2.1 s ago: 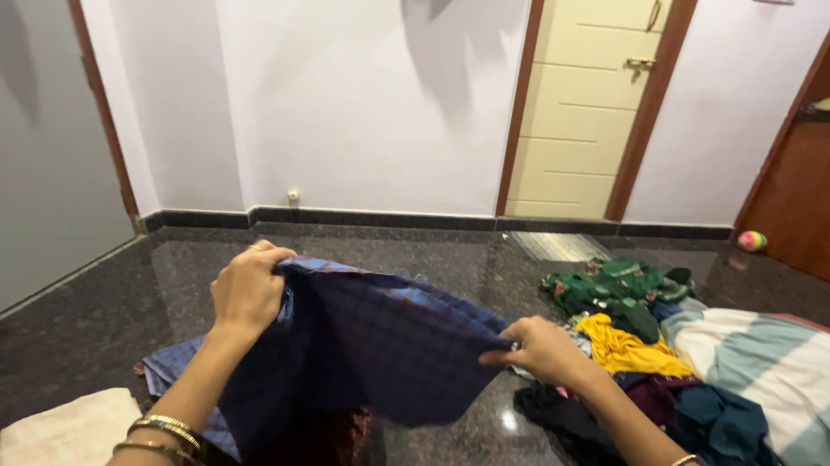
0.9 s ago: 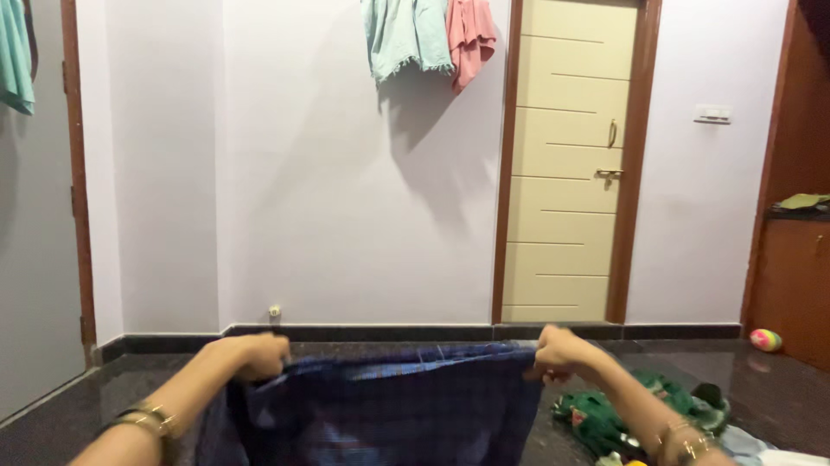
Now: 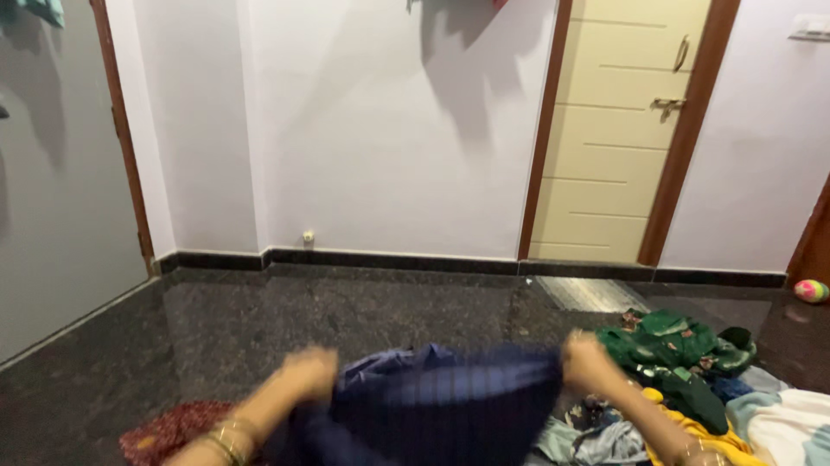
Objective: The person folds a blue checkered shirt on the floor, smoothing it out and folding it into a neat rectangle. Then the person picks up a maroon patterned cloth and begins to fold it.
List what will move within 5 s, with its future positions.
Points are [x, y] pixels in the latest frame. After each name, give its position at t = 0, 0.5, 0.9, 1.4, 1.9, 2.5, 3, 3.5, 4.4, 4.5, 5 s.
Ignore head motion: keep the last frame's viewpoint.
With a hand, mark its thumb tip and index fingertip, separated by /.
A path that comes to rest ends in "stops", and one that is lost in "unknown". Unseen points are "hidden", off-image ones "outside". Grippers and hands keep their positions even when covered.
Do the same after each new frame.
blue checkered cloth: [434, 408] [398, 375] [398, 451] [392, 455] [424, 327] [404, 441] [429, 460] outside outside outside outside
left hand: [321, 363]/[337, 345] [328, 447]/[339, 435] outside outside [288, 406]/[302, 390] outside/[286, 458] outside outside outside outside outside
right hand: [562, 362]/[565, 359] [575, 463]/[563, 455] [574, 465]/[577, 462] outside [588, 422]/[586, 413] [612, 452]/[617, 457] outside outside outside/[751, 463] outside outside

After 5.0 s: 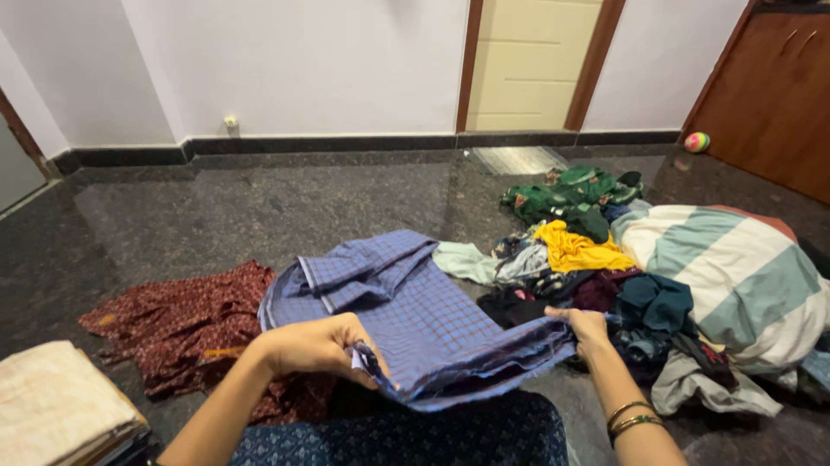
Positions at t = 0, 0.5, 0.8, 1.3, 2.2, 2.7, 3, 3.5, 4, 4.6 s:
blue checkered cloth: [402, 321] [400, 364] [405, 379] [396, 389] [365, 383] [351, 347] [379, 328] [418, 147] [446, 165] [434, 152]
left hand: [362, 385]/[378, 379] outside outside outside/[503, 445] outside [396, 431]/[411, 413] [370, 307]/[374, 294] [369, 64]/[390, 22] [382, 96]/[362, 54] [330, 171]/[333, 158]
right hand: [550, 313]/[556, 314] [570, 393]/[601, 365] [532, 343]/[566, 320] [573, 390]/[595, 369] outside outside/[421, 415] [471, 397]/[485, 369] [522, 71]/outside outside outside

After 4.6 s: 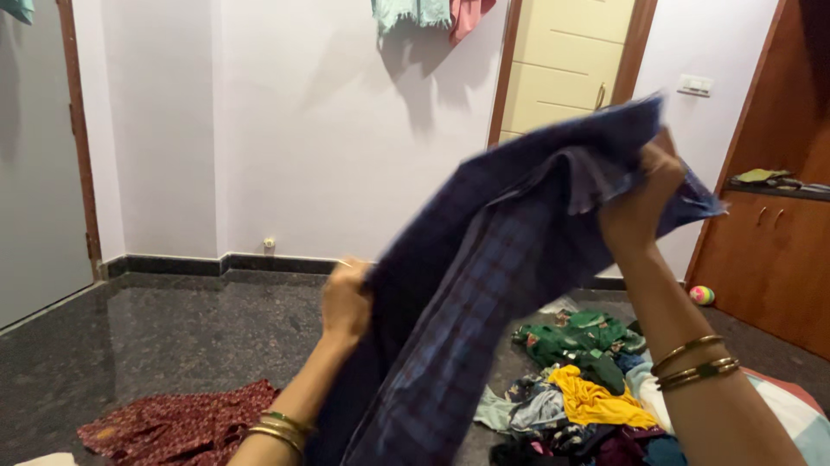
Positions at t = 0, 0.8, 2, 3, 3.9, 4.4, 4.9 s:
blue checkered cloth: [467, 278] [495, 264] [407, 322] [428, 311] [419, 328] [420, 316] [421, 329]
left hand: [371, 286]/[375, 275] [426, 352]/[417, 334] [327, 213]/[341, 205] [350, 255]/[351, 250] [357, 235]/[360, 234] [356, 238]/[363, 234] [363, 249]/[363, 250]
right hand: [600, 149]/[614, 152] [519, 125]/[512, 117] [516, 253]/[495, 228] [525, 201]/[510, 209] [522, 240]/[512, 239] [515, 236]/[502, 239] [489, 244]/[490, 245]

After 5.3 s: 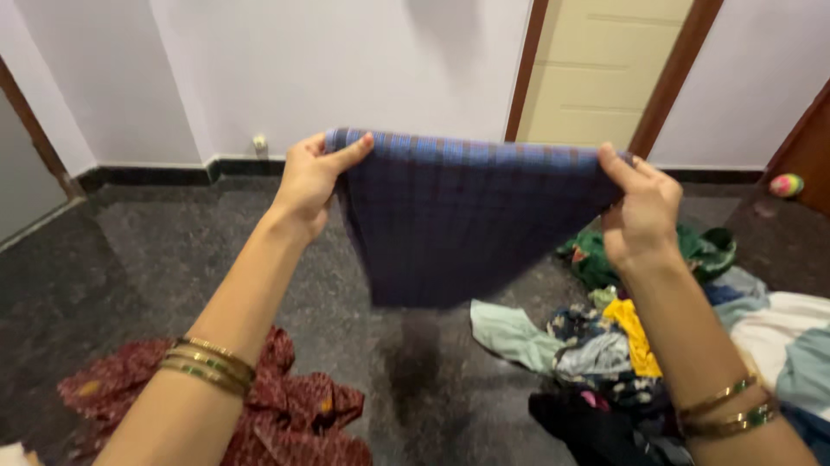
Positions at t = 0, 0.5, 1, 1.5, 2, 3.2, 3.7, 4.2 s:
blue checkered cloth: [460, 210] [400, 350] [386, 387] [335, 409] [320, 412] [329, 427] stops
left hand: [363, 149]/[367, 148] [351, 405]/[315, 401] [301, 447]/[285, 402] [259, 431]/[248, 403] [341, 409]/[347, 412] [365, 387]/[347, 365] [382, 405]/[366, 380] [403, 424]/[381, 395]
right hand: [602, 162]/[601, 161] [418, 425]/[421, 425] [414, 435]/[431, 432] [465, 411]/[477, 397] [425, 395]/[429, 389] [480, 448]/[463, 440] [453, 397]/[447, 379] [462, 395]/[451, 380]

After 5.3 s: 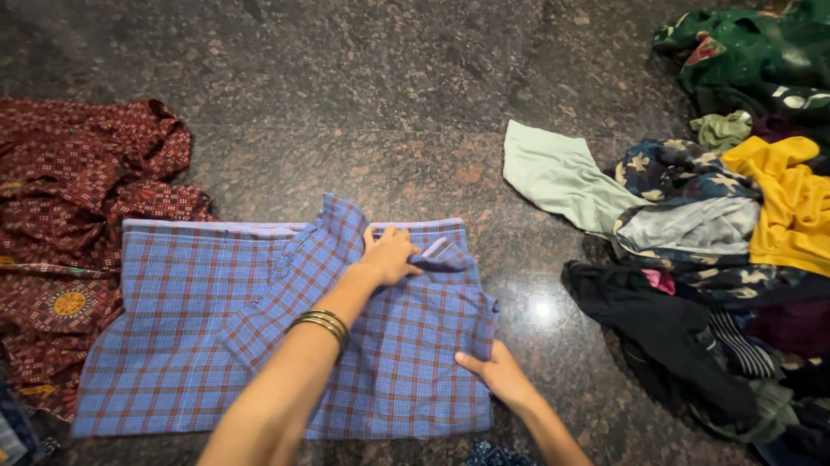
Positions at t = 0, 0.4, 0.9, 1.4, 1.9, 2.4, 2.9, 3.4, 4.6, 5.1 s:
blue checkered cloth: [296, 330] [291, 332] [294, 308] [292, 286] [288, 284] [375, 295] [266, 307] [291, 313] [323, 306] [302, 307]
left hand: [422, 276]/[416, 260] [436, 257]/[442, 254] [367, 224]/[366, 228] [339, 198]/[332, 197] [358, 233]/[304, 212] [397, 295]/[374, 278] [48, 280]/[25, 245] [362, 309]/[363, 272] [353, 250]/[328, 231] [347, 316]/[333, 274]
right hand: [457, 356]/[453, 341] [467, 345]/[470, 312] [470, 279]/[463, 279] [474, 256]/[474, 253] [463, 276]/[487, 272] [528, 333]/[551, 320] [548, 348]/[570, 340] [568, 313]/[563, 279] [512, 290]/[523, 257] [612, 334]/[660, 348]

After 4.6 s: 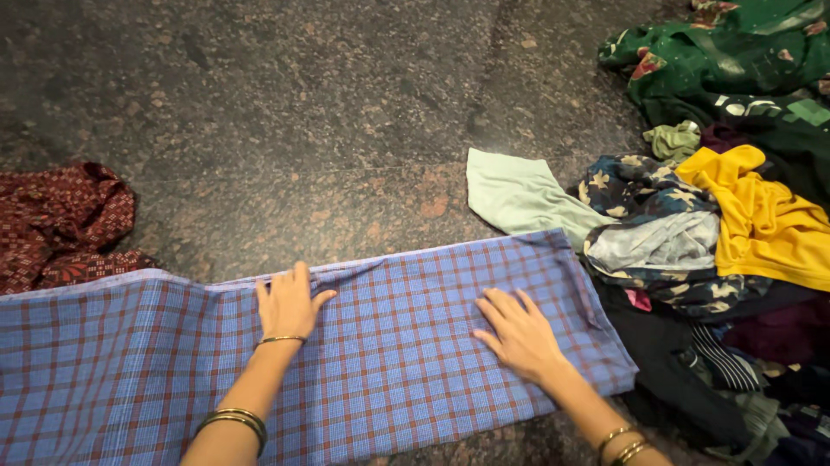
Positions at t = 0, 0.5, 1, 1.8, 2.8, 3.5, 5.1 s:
blue checkered cloth: [305, 356] [284, 358] [327, 360] [393, 371] [376, 364] [385, 354] [349, 330]
left hand: [332, 292]/[305, 276] [332, 363]/[314, 320] [340, 388]/[324, 348] [309, 333]/[293, 299] [249, 302]/[244, 285] [317, 328]/[308, 303] [320, 380]/[317, 349]
right hand: [495, 317]/[503, 282] [600, 346]/[648, 356] [676, 307]/[697, 291] [431, 344]/[445, 294] [451, 279]/[455, 260] [444, 278]/[446, 263] [398, 319]/[409, 318]

